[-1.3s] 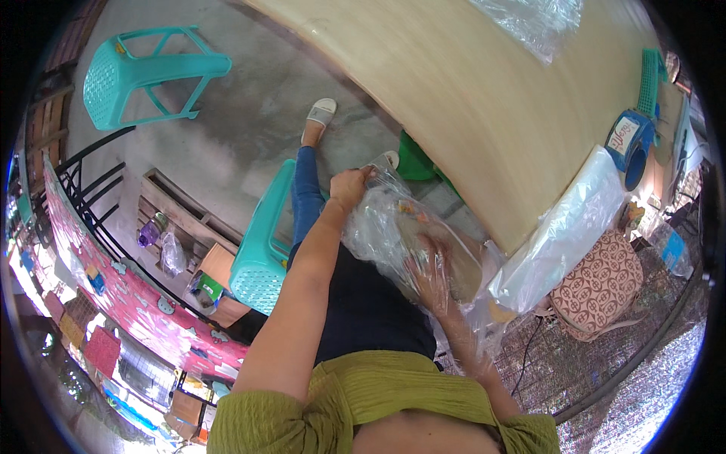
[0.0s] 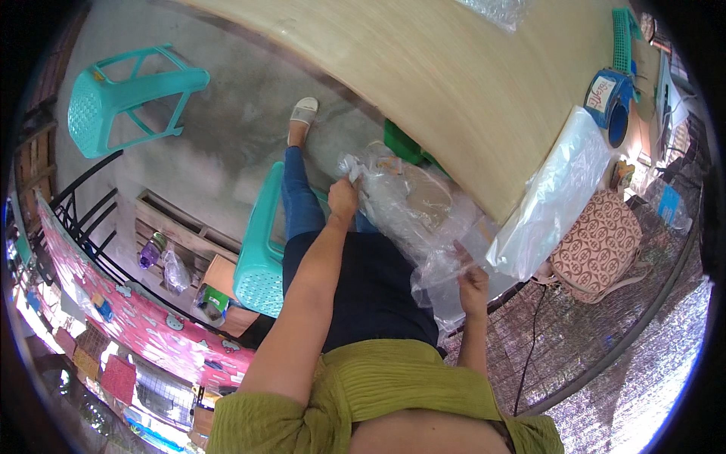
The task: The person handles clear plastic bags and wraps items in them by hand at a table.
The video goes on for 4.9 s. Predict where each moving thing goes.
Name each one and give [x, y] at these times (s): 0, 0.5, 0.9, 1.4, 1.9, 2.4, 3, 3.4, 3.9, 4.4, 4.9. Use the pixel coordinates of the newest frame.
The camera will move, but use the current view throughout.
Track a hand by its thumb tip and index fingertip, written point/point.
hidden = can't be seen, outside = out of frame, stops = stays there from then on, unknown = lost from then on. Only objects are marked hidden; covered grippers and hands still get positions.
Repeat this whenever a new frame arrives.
large crumpled clear plastic bag: [417, 221] [425, 219] [434, 239] [446, 237] [457, 273] [450, 307] [439, 301] [431, 318] [436, 315] [476, 189] hidden
left hand: [362, 178]/[349, 179] [413, 255]/[429, 242] [412, 230]/[435, 226] [414, 222]/[441, 236] [414, 201]/[430, 196] [421, 207]/[447, 204] [428, 201]/[432, 203] [442, 237]/[444, 234] [445, 250]/[444, 235] outside unknown
right hand: [455, 270]/[456, 254] [451, 241]/[446, 229] [455, 269]/[460, 258] [474, 264]/[476, 260] [491, 316]/[495, 305] [483, 364]/[489, 349] [467, 357]/[470, 342] [447, 371]/[454, 358] [463, 355]/[470, 340] [547, 308]/[557, 285] unknown

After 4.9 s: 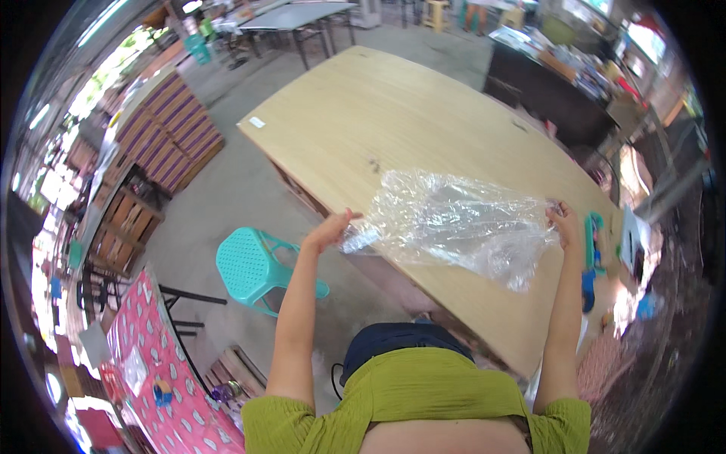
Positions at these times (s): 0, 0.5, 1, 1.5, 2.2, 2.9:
large crumpled clear plastic bag: [456, 225] [405, 168] [350, 158] [361, 151] [351, 139] [356, 154]
left hand: [358, 216]/[362, 214] [322, 185]/[317, 182] [329, 164]/[323, 148] [322, 156]/[314, 141] [284, 137]/[284, 129] [297, 162]/[286, 148]
right hand: [548, 213]/[550, 204] [495, 144]/[494, 134] [408, 154]/[420, 138] [482, 167]/[493, 155] [427, 164]/[436, 145] [336, 140]/[339, 122]

